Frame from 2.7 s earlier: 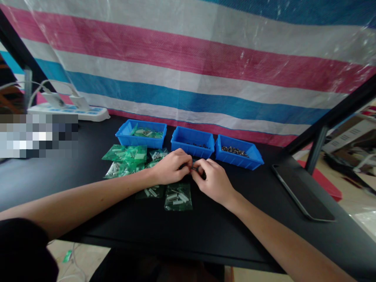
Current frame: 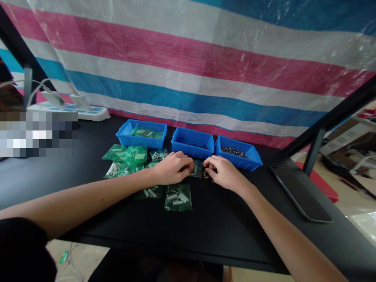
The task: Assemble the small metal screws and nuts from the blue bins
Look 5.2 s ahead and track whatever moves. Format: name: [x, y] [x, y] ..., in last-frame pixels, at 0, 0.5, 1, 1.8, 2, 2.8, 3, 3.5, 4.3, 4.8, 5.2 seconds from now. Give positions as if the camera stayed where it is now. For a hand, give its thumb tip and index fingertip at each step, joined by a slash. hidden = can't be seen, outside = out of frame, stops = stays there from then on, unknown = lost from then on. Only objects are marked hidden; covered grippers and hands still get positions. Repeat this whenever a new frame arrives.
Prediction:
small metal screw and nut piece: hidden [209, 160] [194, 168] [194, 167] [194, 167] [195, 166] [196, 165] [195, 166] [196, 166] [200, 164] [199, 165]
right hand: [207, 168]/[204, 168] [212, 160]/[208, 162] [199, 169]/[194, 170] [198, 166]/[193, 167] [198, 169]/[193, 167] [198, 165]/[197, 168] [199, 167]/[195, 163] [198, 166]/[198, 170] [200, 168]/[197, 169] stops

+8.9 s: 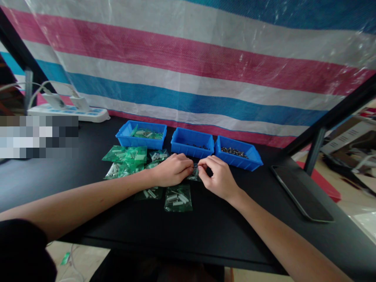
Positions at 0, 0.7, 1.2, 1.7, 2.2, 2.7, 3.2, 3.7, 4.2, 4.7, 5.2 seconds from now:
small metal screw and nut piece: [197, 165] [195, 167] [195, 166] [196, 165] [195, 166] [195, 167] [195, 166] [200, 163] [209, 153] [212, 150] hidden
left hand: [194, 168]/[189, 173] [193, 168]/[189, 173] [193, 168]/[189, 173] [193, 169]/[189, 173] [194, 169]/[189, 173] [193, 168]/[189, 173] [193, 168]/[189, 173] [193, 167]/[190, 173] [194, 168]/[190, 174] [194, 168]/[190, 174] [193, 172]/[199, 172]
right hand: [201, 166]/[199, 169] [197, 166]/[198, 175] [200, 168]/[196, 169] [199, 165]/[199, 171] [197, 165]/[196, 170] [197, 165]/[197, 173] [200, 169]/[196, 167] [202, 163]/[200, 166] [211, 153]/[210, 153] [213, 151]/[212, 149] [206, 161]/[202, 161]

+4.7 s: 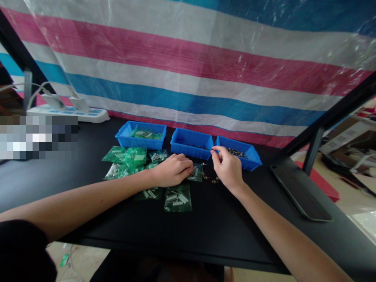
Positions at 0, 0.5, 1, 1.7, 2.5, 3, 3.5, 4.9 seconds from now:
left hand: [194, 169]/[190, 174] [193, 172]/[199, 172] [192, 171]/[196, 172] [194, 169]/[192, 172] [193, 168]/[192, 170] [193, 167]/[189, 172] stops
right hand: [213, 151]/[211, 149] [206, 162]/[201, 161] [208, 167]/[207, 168] [197, 170]/[195, 171] [198, 166]/[195, 168] [199, 166]/[196, 168] [200, 165]/[197, 168] [198, 167]/[197, 172]

